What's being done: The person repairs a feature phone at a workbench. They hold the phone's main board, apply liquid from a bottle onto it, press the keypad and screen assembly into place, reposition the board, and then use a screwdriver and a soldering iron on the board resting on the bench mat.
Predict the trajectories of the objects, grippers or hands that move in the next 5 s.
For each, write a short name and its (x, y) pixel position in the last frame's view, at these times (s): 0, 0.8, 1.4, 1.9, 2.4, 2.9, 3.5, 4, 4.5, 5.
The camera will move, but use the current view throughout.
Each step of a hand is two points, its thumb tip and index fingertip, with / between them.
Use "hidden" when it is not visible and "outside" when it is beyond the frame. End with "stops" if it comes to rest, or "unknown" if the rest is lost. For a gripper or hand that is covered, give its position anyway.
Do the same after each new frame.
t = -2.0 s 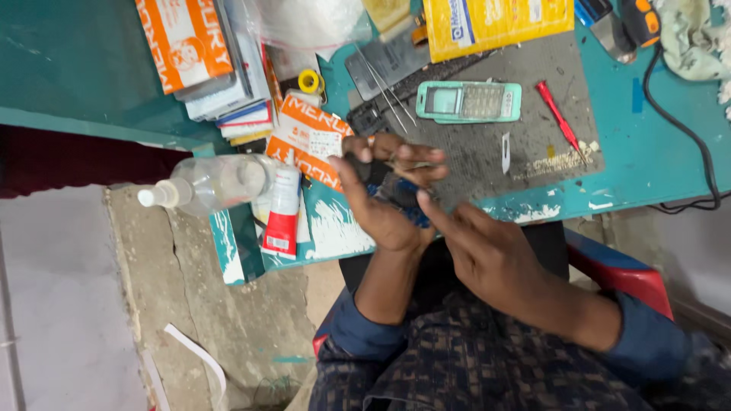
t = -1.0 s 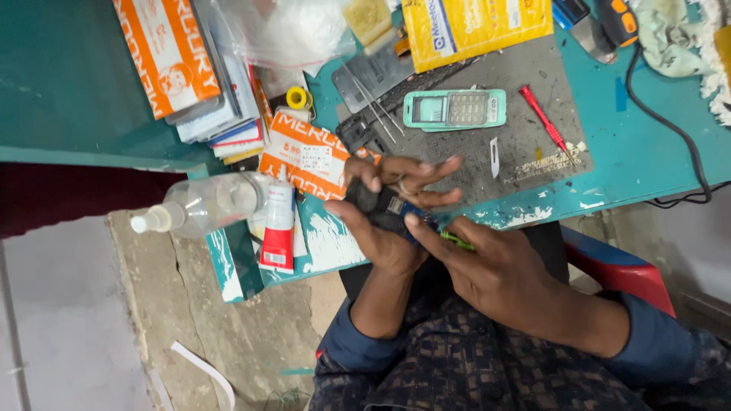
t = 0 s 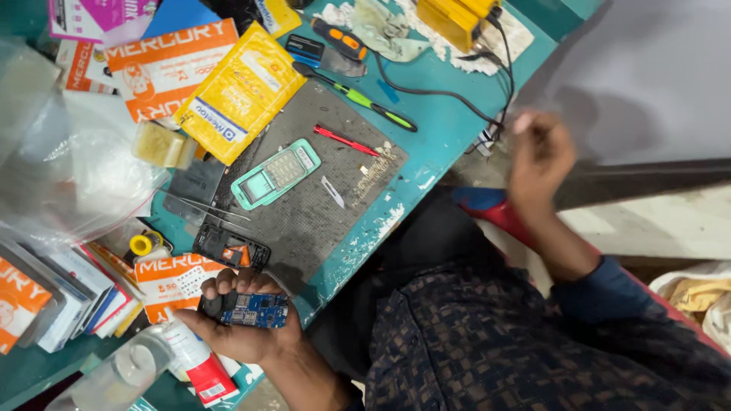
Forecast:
blue phone main board with screen: (246, 309) (256, 326) (256, 320) (256, 318) (256, 316) (261, 315) (269, 303) (256, 315) (252, 345) (215, 365)
clear spray bottle: (112, 377) (112, 377) (112, 377) (112, 377) (112, 377) (112, 377) (112, 377) (112, 377) (116, 365) (126, 275)
left hand: (172, 318)/(216, 304) (184, 337)/(221, 316) (181, 328)/(222, 309) (183, 325)/(222, 301) (186, 324)/(225, 301) (191, 317)/(227, 296) (202, 306)/(234, 288) (189, 334)/(230, 303) (196, 376)/(228, 326) (150, 410)/(184, 353)
right hand: (521, 112)/(522, 110) (555, 20)/(527, 21) (524, 27)/(533, 10) (498, 31)/(483, 8) (507, 28)/outside (522, 20)/(535, 9) unknown

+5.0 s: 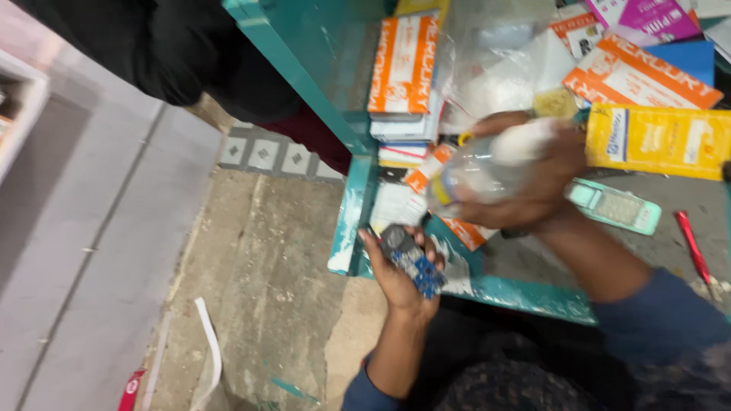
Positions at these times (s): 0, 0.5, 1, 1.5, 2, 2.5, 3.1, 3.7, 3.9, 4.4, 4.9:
blue phone main board with screen: (412, 260) (499, 232) (512, 235) (435, 272) (420, 290) (420, 288) (528, 249) (515, 257) (483, 241) (494, 243) (503, 243)
green and black toothbrush: outside outside outside outside outside outside (676, 324) (580, 292) (584, 322) (581, 314) (635, 330)
clear spray bottle: (489, 169) (585, 303) (581, 282) (575, 168) (365, 178) (372, 187) stops
left hand: (358, 234)/(409, 233) (436, 191)/(499, 198) (456, 192)/(515, 203) (389, 239)/(437, 245) (375, 257)/(419, 262) (377, 248)/(422, 260) (471, 204)/(528, 217) (454, 221)/(516, 220) (425, 211)/(490, 208) (433, 202)/(499, 206) (427, 204)/(509, 213)
right hand: (455, 196)/(545, 133) (577, 325)/(548, 254) (581, 302)/(543, 232) (529, 185)/(591, 117) (348, 198)/(357, 143) (566, 218)/(584, 185) (655, 292)/(649, 272) (562, 303)/(549, 264) (553, 313)/(544, 279) (573, 321)/(565, 289) (602, 306)/(599, 299)

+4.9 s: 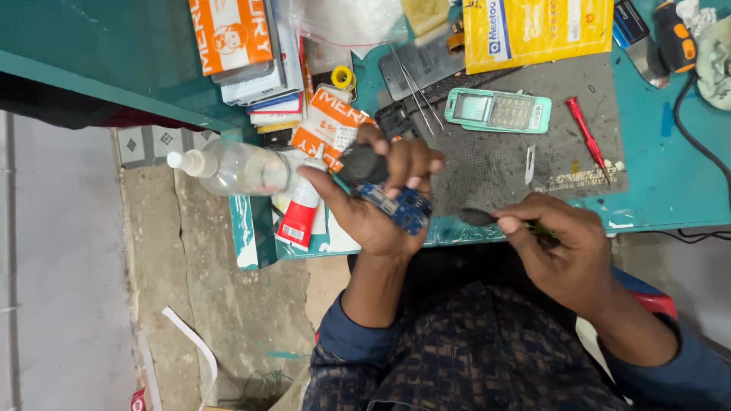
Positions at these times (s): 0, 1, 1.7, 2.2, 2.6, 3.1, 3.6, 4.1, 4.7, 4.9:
blue phone main board with screen: (386, 192) (416, 203) (419, 208) (393, 205) (381, 214) (374, 205) (388, 211) (408, 209) (408, 215) (408, 215)
green and black toothbrush: (537, 229) (477, 204) (481, 206) (469, 215) (485, 215) (519, 198) (521, 190) (476, 199) (474, 211) (493, 209)
left hand: (295, 174)/(382, 159) (361, 187)/(426, 185) (363, 185)/(412, 181) (322, 207)/(376, 188) (306, 223)/(368, 203) (294, 192)/(362, 193) (313, 196)/(381, 198) (339, 217)/(412, 189) (336, 206)/(410, 198) (331, 204)/(406, 202)
right hand: (503, 218)/(500, 211) (429, 207)/(465, 207) (437, 209)/(471, 213) (429, 212)/(462, 219) (440, 215)/(474, 217) (464, 189)/(498, 202) (456, 192)/(495, 192) (418, 210)/(467, 205) (437, 210)/(479, 209) (449, 207)/(491, 210)

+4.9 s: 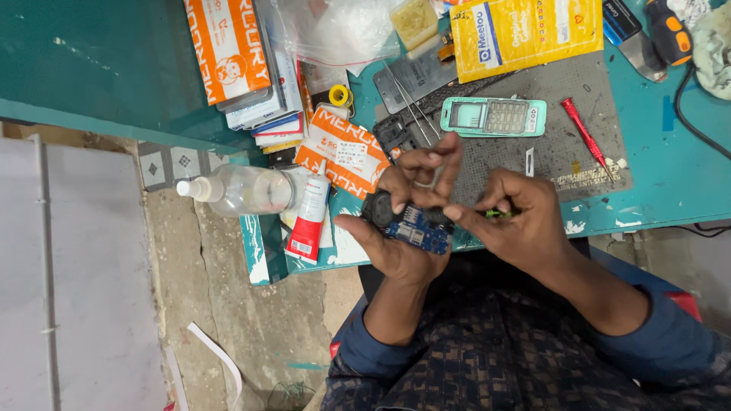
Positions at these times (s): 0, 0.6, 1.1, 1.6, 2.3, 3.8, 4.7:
blue phone main board with screen: (409, 225) (405, 224) (400, 219) (386, 230) (380, 232) (394, 232) (404, 220)
green and black toothbrush: (495, 213) (475, 224) (492, 231) (510, 232) (494, 234) (478, 236) (467, 236)
left hand: (333, 218)/(406, 212) (323, 236)/(393, 206) (317, 220)/(390, 209) (308, 242)/(380, 219) (291, 242)/(372, 223) (321, 273)/(386, 221) (336, 235)/(406, 194)
right hand: (451, 213)/(494, 214) (437, 228)/(479, 229) (450, 232)/(494, 233) (468, 229)/(513, 230) (454, 236)/(494, 233) (453, 233)/(457, 232) (436, 236)/(438, 223)

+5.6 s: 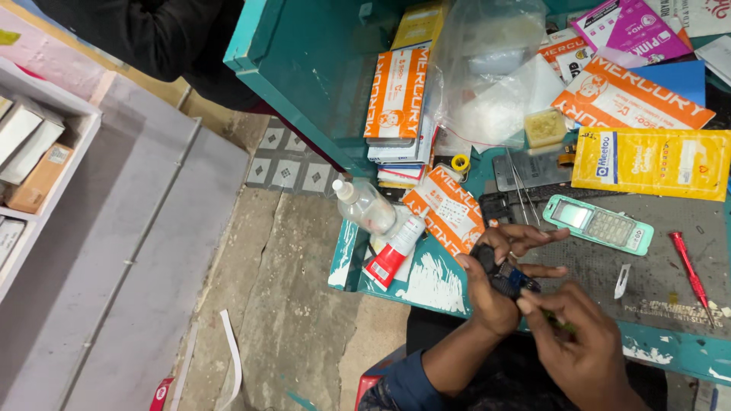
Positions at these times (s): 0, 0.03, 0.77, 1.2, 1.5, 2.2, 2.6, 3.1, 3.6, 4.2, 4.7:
blue phone main board with screen: (506, 275) (505, 275) (497, 289) (492, 277) (495, 279) (498, 279) (493, 286) (468, 273) (478, 279) (479, 290) (490, 298)
green and black toothbrush: (556, 319) (556, 319) (571, 319) (582, 327) (544, 327) (543, 328) (551, 315) (550, 338) (593, 336) (611, 344) (589, 337)
left hand: (459, 256)/(510, 254) (457, 254)/(508, 253) (434, 261)/(494, 274) (437, 248)/(495, 267) (440, 255)/(496, 268) (435, 250)/(496, 262) (430, 251)/(489, 270) (408, 249)/(466, 256) (419, 233)/(472, 258) (417, 265)/(477, 275) (432, 283)/(488, 286)
right hand: (531, 301)/(536, 298) (531, 301)/(536, 298) (539, 305)/(551, 300) (546, 313)/(553, 300) (513, 312)/(525, 308) (517, 323)/(526, 314) (531, 314)/(541, 306) (520, 330)/(528, 318) (553, 323)/(567, 314) (571, 330)/(578, 315) (556, 323)/(564, 312)

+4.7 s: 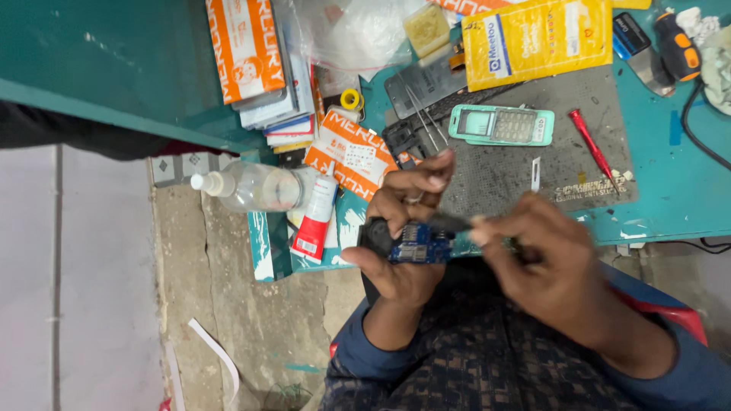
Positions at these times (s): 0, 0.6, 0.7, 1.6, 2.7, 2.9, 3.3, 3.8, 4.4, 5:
blue phone main board with screen: (407, 242) (402, 237) (405, 232) (381, 219) (420, 192) (355, 209) (268, 258) (245, 250) (278, 225) (247, 254)
green and black toothbrush: (511, 242) (474, 254) (479, 257) (517, 227) (531, 211) (485, 190) (281, 178) (352, 206) (374, 172) (297, 145)
clear spray bottle: (254, 186) (254, 186) (254, 186) (254, 186) (254, 186) (254, 186) (254, 186) (316, 203) (352, 199) (269, 146)
left hand: (340, 251)/(403, 228) (344, 250)/(404, 226) (346, 250)/(406, 224) (301, 190)/(365, 204) (423, 203)/(413, 155) (349, 224)/(339, 185) (257, 280)/(246, 243) (248, 266)/(217, 242) (281, 237)/(253, 211) (236, 280)/(222, 245)
right hand: (479, 239)/(484, 225) (443, 249)/(453, 243) (438, 259)/(445, 246) (479, 221)/(481, 210) (505, 202)/(492, 187) (442, 195)/(439, 168) (261, 212)/(208, 166) (317, 234)/(261, 195) (368, 210)/(284, 193) (252, 176)/(236, 90)

